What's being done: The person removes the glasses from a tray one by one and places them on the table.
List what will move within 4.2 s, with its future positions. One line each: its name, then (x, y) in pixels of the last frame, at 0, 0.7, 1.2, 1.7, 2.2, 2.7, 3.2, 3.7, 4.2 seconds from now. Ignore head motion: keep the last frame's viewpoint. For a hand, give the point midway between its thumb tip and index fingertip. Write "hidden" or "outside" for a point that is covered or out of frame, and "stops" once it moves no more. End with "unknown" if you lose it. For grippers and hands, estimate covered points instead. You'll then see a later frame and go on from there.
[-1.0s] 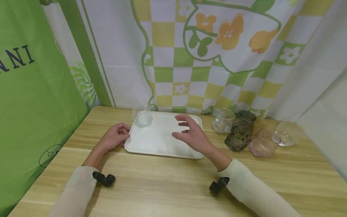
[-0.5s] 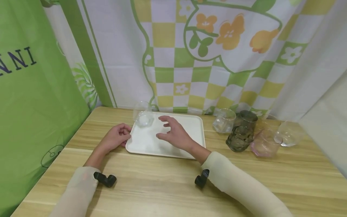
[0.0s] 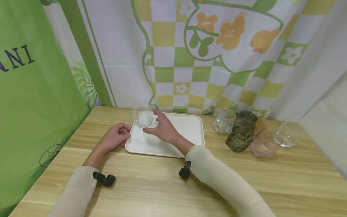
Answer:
clear faceted glass with gold rim: (143, 114) (143, 114) (142, 113) (143, 113) (147, 114) (154, 118) (173, 123) (201, 133) (230, 144)
right hand: (151, 118) (146, 112) (146, 109) (147, 110) (151, 110) (159, 112) (176, 120) (205, 130) (232, 141)

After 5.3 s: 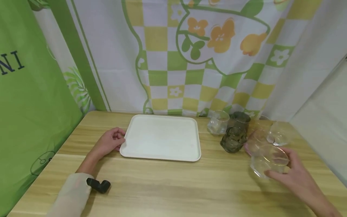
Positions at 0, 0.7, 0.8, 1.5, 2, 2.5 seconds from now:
clear faceted glass with gold rim: (268, 162) (287, 161) (287, 161) (287, 154) (286, 151) hidden
right hand: (270, 160) (289, 157) (290, 156) (293, 149) (291, 147) unknown

